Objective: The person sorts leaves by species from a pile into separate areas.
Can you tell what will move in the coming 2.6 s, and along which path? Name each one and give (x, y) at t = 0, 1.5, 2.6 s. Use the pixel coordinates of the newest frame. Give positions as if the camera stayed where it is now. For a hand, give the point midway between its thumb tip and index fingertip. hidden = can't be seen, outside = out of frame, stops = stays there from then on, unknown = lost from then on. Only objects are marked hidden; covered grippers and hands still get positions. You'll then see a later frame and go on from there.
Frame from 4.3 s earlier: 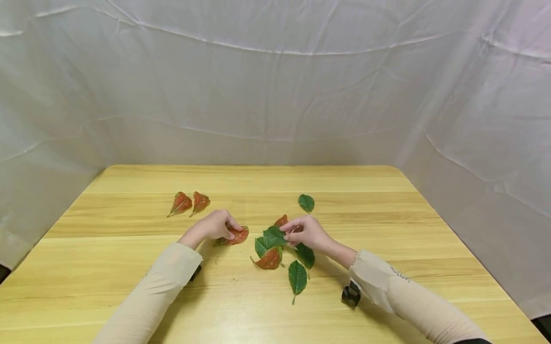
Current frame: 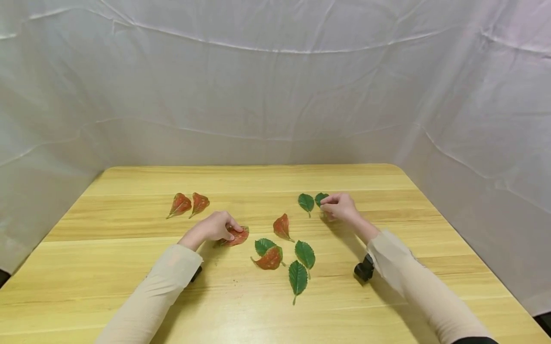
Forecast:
right hand: (322, 206) (306, 248) (306, 253)

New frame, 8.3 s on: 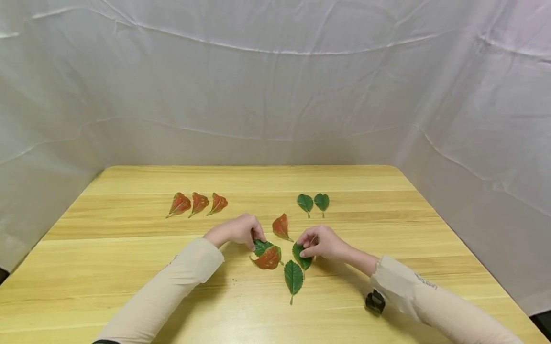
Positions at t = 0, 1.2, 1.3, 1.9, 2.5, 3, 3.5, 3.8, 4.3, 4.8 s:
serrated green leaf: (294, 277) (291, 279) (290, 279) (291, 281) (292, 281) (296, 285) (296, 289) (300, 279) (301, 261) (307, 240)
right hand: (302, 252) (290, 277) (290, 278) (289, 282) (291, 284) (295, 283) (299, 288) (301, 274) (305, 256) (310, 241)

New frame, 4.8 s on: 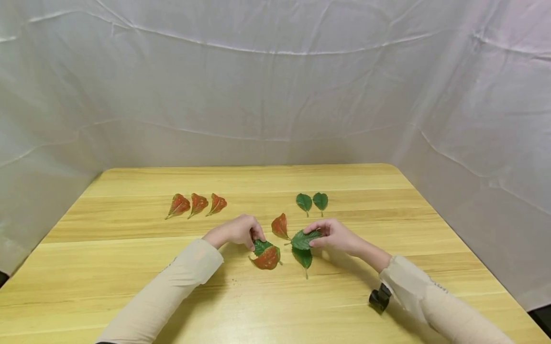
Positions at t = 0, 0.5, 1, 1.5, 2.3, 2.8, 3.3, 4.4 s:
serrated green leaf: (306, 239) (314, 226) (333, 218) (335, 209) (339, 201) stops
right hand: (308, 240) (322, 228) (336, 209) (341, 199) (344, 192) (343, 191) (341, 193) (324, 211)

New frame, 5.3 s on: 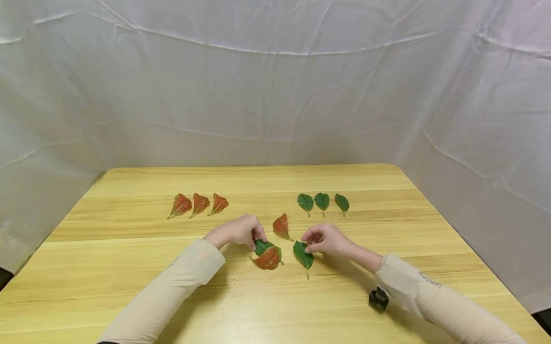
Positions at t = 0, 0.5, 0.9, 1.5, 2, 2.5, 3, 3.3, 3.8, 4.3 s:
large red leaf: (269, 259) (269, 259) (269, 259) (269, 259) (269, 258) (261, 254) (251, 246) (243, 239) (227, 231) (203, 223)
left hand: (262, 247) (261, 242) (263, 240) (267, 254) (266, 252) (265, 248) (257, 242) (247, 235) (229, 228) (207, 220)

